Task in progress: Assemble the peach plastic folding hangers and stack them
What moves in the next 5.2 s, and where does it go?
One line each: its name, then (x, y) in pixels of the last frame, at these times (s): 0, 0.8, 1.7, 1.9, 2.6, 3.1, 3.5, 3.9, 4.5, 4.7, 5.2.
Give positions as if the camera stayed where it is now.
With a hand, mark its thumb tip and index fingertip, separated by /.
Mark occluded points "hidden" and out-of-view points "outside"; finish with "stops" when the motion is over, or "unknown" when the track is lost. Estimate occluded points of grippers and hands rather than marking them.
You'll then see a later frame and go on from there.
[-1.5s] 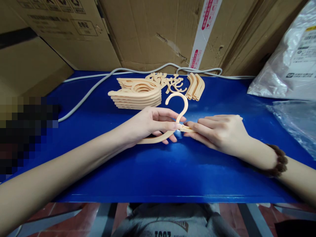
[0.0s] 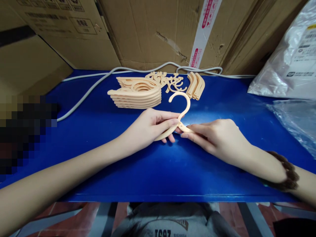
peach plastic folding hanger: (179, 122) (180, 124) (178, 120) (177, 120) (180, 122) (181, 122) (184, 122) (187, 122) (188, 119) stops
left hand: (181, 122)/(188, 124) (181, 132)/(178, 125) (178, 125)/(170, 124) (178, 124)/(170, 123) (182, 130)/(174, 127) (182, 132)/(173, 128) (184, 136)/(179, 134) (185, 141)/(176, 135) (177, 127)/(176, 125) (177, 127)/(179, 124) (176, 105)/(176, 100)
right hand: (185, 133)/(190, 135) (185, 133)/(192, 134) (194, 120)/(197, 115) (193, 122)/(194, 117) (192, 121)/(189, 114) (190, 123)/(186, 114) (189, 122)/(188, 121) (194, 117)/(193, 120) (200, 113)/(194, 114) (201, 112)/(194, 113) (190, 122)/(186, 117)

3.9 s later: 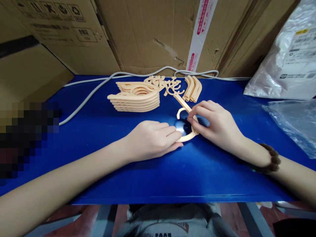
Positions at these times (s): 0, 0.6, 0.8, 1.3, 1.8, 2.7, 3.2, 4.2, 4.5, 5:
peach hooked hanger end piece: hidden hidden hidden hidden hidden (146, 72) (179, 110) (165, 122) (167, 124) (173, 130)
left hand: (182, 143)/(174, 137) (175, 129)/(174, 127) (175, 129)/(177, 126) (173, 108)/(173, 103) (150, 76)/(142, 76) (154, 65)/(147, 63) (175, 105)/(171, 107) (164, 119)/(166, 119) (165, 122)/(169, 121) (162, 126)/(170, 126)
right hand: (191, 119)/(190, 121) (198, 114)/(192, 116) (198, 114)/(192, 115) (187, 124)/(184, 119) (182, 134)/(180, 129) stops

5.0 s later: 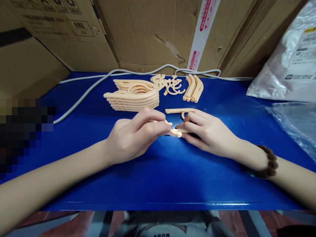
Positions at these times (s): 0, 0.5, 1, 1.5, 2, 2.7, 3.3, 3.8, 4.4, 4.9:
peach plastic folding hanger: (185, 118) (187, 116) (190, 116) (191, 117) (194, 116) (192, 115) (194, 115) (193, 115) (192, 117) (191, 119)
peach hooked hanger end piece: (172, 132) (165, 124) (168, 125) (165, 122) (166, 123) (165, 127) (166, 125) (163, 125) stops
left hand: (161, 128)/(170, 128) (167, 129)/(163, 127) (166, 126)/(169, 124) (167, 124)/(169, 121) (164, 125)/(161, 129) (160, 131)/(161, 128) (167, 130)/(168, 127) (159, 129)/(159, 132) (172, 136)/(161, 129) (170, 137)/(161, 130)
right hand: (183, 135)/(178, 130) (184, 132)/(182, 131) (182, 136)/(179, 132) (184, 137)/(181, 135) (184, 135)/(182, 128) (184, 135)/(172, 124) (183, 133)/(172, 121) (183, 134)/(171, 122) (182, 136)/(171, 124) (181, 138)/(173, 128)

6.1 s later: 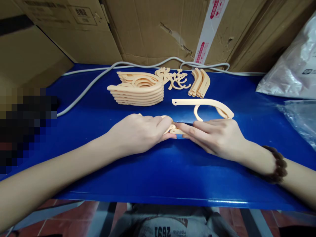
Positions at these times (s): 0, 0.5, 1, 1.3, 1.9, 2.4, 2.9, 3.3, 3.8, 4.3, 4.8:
peach plastic folding hanger: (198, 115) (195, 118) (191, 122) (192, 120) (194, 118) (194, 119) (191, 123) (191, 123) (191, 122) (199, 115) (194, 114)
peach hooked hanger end piece: (169, 127) (168, 123) (167, 120) (168, 120) (168, 120) (167, 120) (165, 119) (165, 119) (165, 119) (168, 122) (167, 122)
left hand: (176, 136)/(163, 125) (175, 137)/(162, 126) (176, 139)/(160, 128) (174, 136)/(160, 130) (172, 132)/(161, 132) (170, 135)/(160, 135) (167, 145)/(159, 143) (167, 145)/(159, 145) (171, 149)/(159, 145) (173, 133)/(161, 133) (169, 126)/(158, 128)
right hand: (189, 133)/(177, 123) (188, 137)/(175, 125) (187, 140)/(172, 131) (186, 138)/(174, 130) (186, 137)/(174, 126) (186, 139)/(173, 128) (185, 145)/(176, 135) (185, 146)/(180, 138) (184, 147)/(182, 139) (205, 112)/(202, 114) (201, 107)/(202, 116)

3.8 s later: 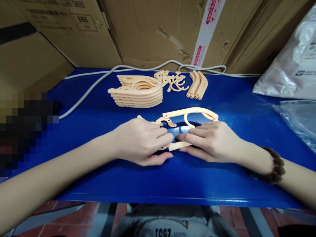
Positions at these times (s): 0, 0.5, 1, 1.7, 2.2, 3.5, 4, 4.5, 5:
peach plastic folding hanger: (189, 123) (197, 116) (192, 115) (190, 120) (191, 120) (190, 120) (189, 120) (191, 119) (186, 124)
peach hooked hanger end piece: (163, 120) (167, 123) (166, 124) (165, 120) (168, 115) (176, 120) (180, 122) (182, 128) (177, 135)
left hand: (170, 150)/(158, 146) (171, 134)/(160, 134) (167, 127)/(157, 129) (165, 134)/(163, 134) (162, 121)/(170, 125) (173, 142)/(179, 128) (174, 141)/(179, 130) (173, 139)/(181, 135) (172, 138)/(180, 134)
right hand: (183, 148)/(180, 139) (202, 113)/(199, 114) (199, 108)/(200, 117) (196, 112)/(191, 111) (197, 112)/(190, 107) (193, 114)/(189, 109) (194, 114)/(191, 109) (198, 112)/(192, 110) (196, 120)/(188, 119)

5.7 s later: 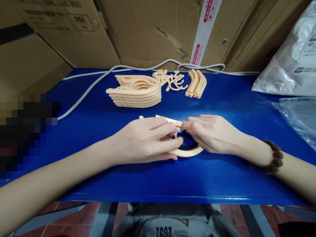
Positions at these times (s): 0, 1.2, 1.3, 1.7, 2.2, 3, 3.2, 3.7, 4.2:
peach plastic folding hanger: (182, 137) (191, 153) (191, 152) (185, 149) (173, 137) (166, 125) (167, 125) (169, 124) (169, 122)
peach hooked hanger end piece: (172, 141) (177, 156) (178, 157) (171, 141) (172, 119) (171, 112) (171, 111) hidden hidden
peach hooked hanger end piece: (144, 118) (171, 114) (186, 96) (229, 92) (194, 115) (194, 113) (196, 108) (198, 113) (196, 110)
left hand: (176, 154)/(178, 141) (179, 164)/(185, 164) (178, 158)/(183, 160) (176, 160)/(180, 153) (170, 135)/(166, 135) (157, 118)/(167, 117) (163, 121)/(167, 119) (178, 136)/(181, 125) (173, 131)/(171, 131)
right hand: (188, 133)/(179, 129) (189, 110)/(188, 109) (205, 94)/(204, 93) (229, 76)/(223, 80) (190, 119)/(189, 119) (191, 116)/(184, 112) (192, 111)/(187, 107) (194, 116)/(189, 108) (194, 113)/(193, 112)

